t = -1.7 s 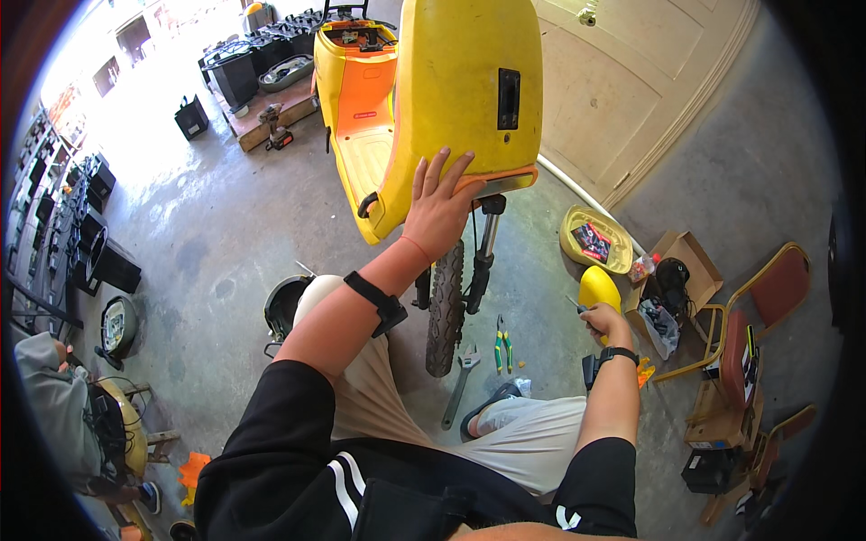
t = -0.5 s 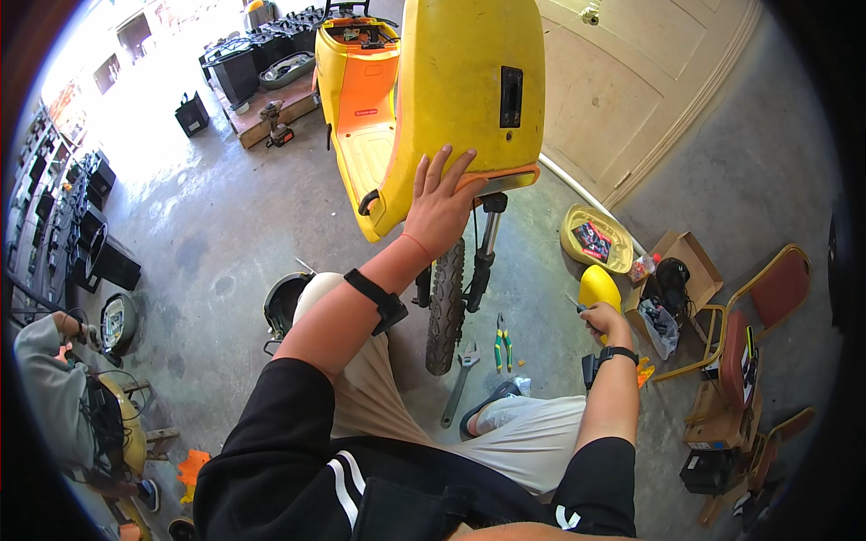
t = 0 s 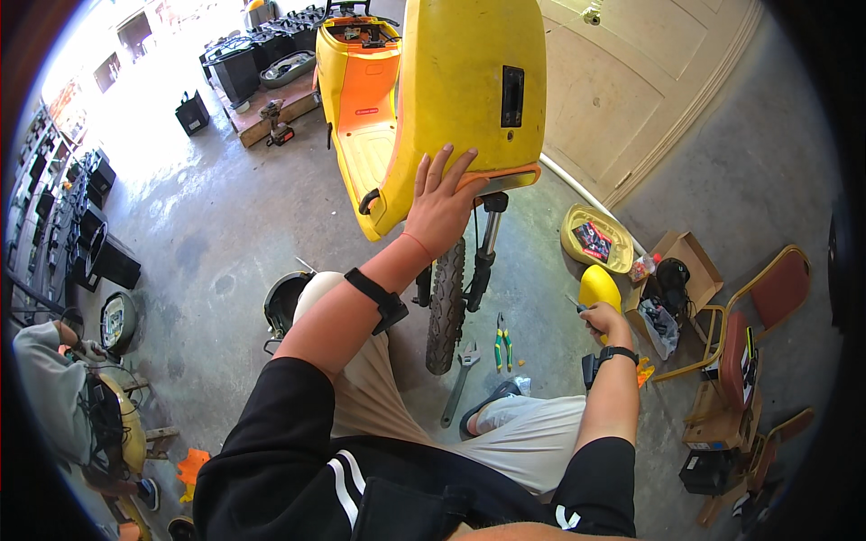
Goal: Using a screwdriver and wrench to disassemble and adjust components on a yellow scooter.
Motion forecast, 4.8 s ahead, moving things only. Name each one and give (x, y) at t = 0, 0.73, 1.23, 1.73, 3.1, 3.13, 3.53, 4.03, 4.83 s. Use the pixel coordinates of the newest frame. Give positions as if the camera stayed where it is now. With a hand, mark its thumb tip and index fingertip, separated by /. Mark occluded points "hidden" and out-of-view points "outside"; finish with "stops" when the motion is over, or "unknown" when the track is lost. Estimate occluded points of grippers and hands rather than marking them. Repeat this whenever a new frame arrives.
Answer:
black and red screwdriver: (582, 310) (571, 312) (446, 311) (448, 323) (578, 282) (579, 285) (585, 273) (569, 284) (548, 337)
yellow scooter: (439, 135) (440, 136) (426, 135) (425, 136) (436, 136) (434, 136) (449, 126) (451, 143) (436, 175)
right hand: (581, 316)/(584, 320) (575, 318)/(580, 323) (460, 326)/(457, 306) (478, 344)/(462, 323) (579, 278)/(577, 278) (581, 278)/(578, 280) (585, 270)/(582, 272) (562, 283)/(571, 275) (556, 337)/(558, 341)

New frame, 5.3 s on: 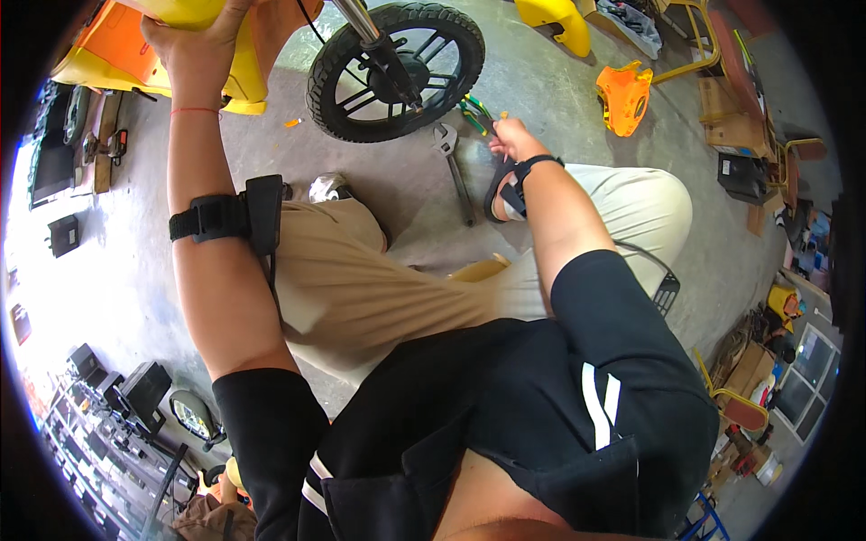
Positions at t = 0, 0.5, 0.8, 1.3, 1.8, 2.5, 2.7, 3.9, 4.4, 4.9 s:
black and red screwdriver: (491, 130) (481, 150) stops
adjustable wrench: (456, 173) (453, 165) (452, 168) (449, 149) (440, 156) (426, 149) (438, 142) (412, 137) (423, 145) (437, 124)
yellow scooter: (210, 34) (217, 22) (220, 10) (205, 20) (203, 20) (206, 17) (209, 13) (200, 7) outside (204, 9)
left hand: outside/(153, 16) outside/(153, 19) outside/(150, 23) (247, 1)/(151, 20) (237, 38)/(180, 37) (238, 62)/(187, 49) (240, 55)/(190, 50) (240, 74)/(177, 67) (243, 70)/(179, 66) (257, 68)/(196, 58)
right hand: (496, 125)/(491, 127) (458, 193)/(463, 190) (457, 190)/(462, 188) (440, 166)/(439, 171) (427, 150)/(426, 160) (416, 157)/(416, 164) (426, 139)/(426, 146) (402, 156)/(405, 164) (410, 169)/(415, 183) (412, 161)/(415, 170)

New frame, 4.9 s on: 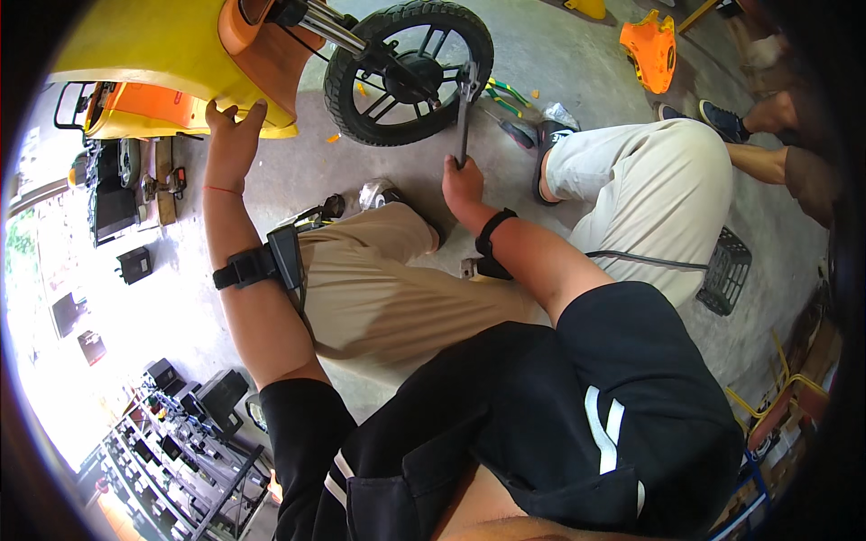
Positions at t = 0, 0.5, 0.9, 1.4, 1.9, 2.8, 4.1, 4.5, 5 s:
adjustable wrench: (464, 115) (462, 104) (476, 101) (477, 90) (487, 97) (484, 97) (455, 95) (480, 99) (471, 93)
left hand: (265, 101)/(215, 103) (265, 109)/(220, 107) (265, 105)/(220, 103) (260, 104)/(233, 106) (262, 106)/(236, 108) (263, 107)/(243, 106) (267, 107)/(250, 103) stops
right hand: (448, 155)/(454, 164) (464, 139)/(472, 142) (471, 129)/(469, 141) (487, 122)/(492, 130) (493, 125)/(500, 134) (494, 128)/(498, 132) (472, 119)/(482, 123) (488, 128)/(493, 136) (490, 123)/(496, 128)

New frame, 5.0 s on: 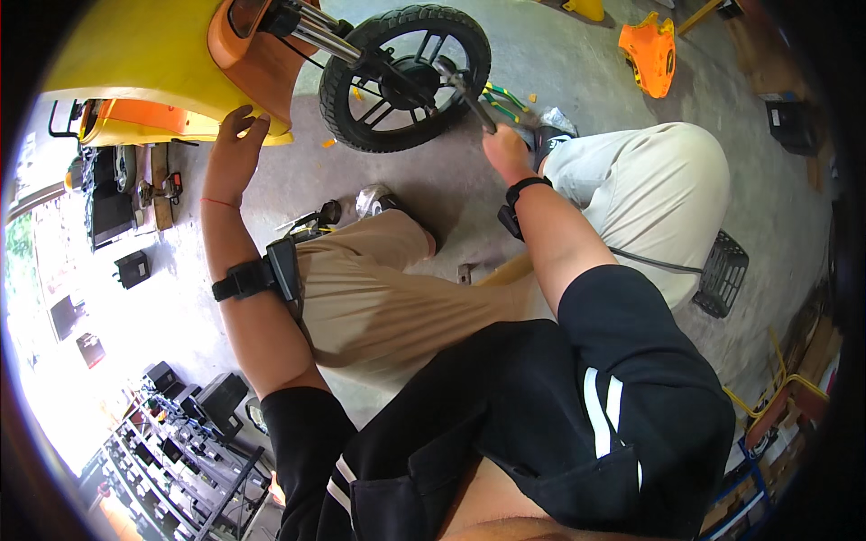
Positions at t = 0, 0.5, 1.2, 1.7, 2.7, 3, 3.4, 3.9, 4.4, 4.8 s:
adjustable wrench: (468, 97) (489, 105) (477, 144) (467, 140) (462, 140) (463, 136) (481, 124) (479, 106) (477, 116) (491, 109)
yellow scooter: (198, 68) (200, 68) (197, 70) (195, 70) (196, 72) (205, 86) (222, 101) (225, 108) (222, 107) (393, 90)
left hand: (264, 116)/(249, 111) (268, 119)/(257, 114) (277, 119)/(267, 112) (282, 117)/(272, 107) (285, 115)/(274, 110) (291, 112)/(278, 103) (285, 120)/(273, 112) (289, 123)/(279, 112) (302, 111)/(295, 98) (329, 80)/(314, 80)
right hand: (487, 128)/(493, 133) (489, 134)/(492, 138) (461, 142)/(466, 158) (452, 146)/(462, 159) (449, 140)/(456, 155) (454, 147)/(459, 147) (485, 136)/(487, 120) (485, 110)/(484, 100) (475, 119)/(475, 110) (492, 116)/(493, 108)

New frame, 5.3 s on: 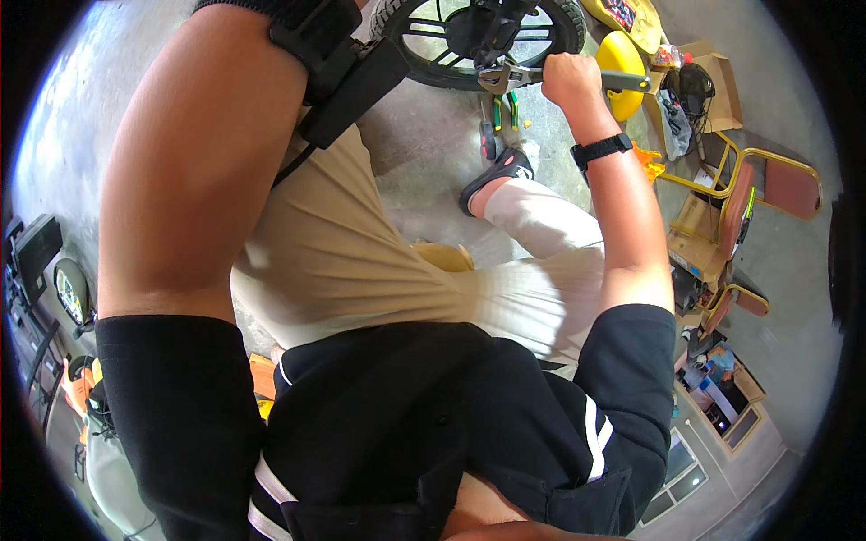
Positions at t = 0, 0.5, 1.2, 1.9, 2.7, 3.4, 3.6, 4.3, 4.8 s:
adjustable wrench: (555, 77) (561, 73) (541, 104) (517, 142) (506, 142) (474, 93) (467, 87) (493, 110) (491, 108)
yellow scooter: (480, 27) (473, 17) (468, 15) (478, 20) outside stops
left hand: outside outside outside outside (482, 44)/(475, 29) (454, 82)/(456, 69) (449, 53)/(453, 58) (466, 75)/(478, 76) (467, 77)/(480, 76)
right hand: (553, 77)/(557, 80) (543, 66)/(544, 67) (551, 113)/(557, 111) (501, 148)/(508, 150) (492, 99)/(491, 120) (500, 115)/(501, 126) (485, 102)/(482, 119) (490, 91)/(487, 133) (491, 92)/(489, 131)

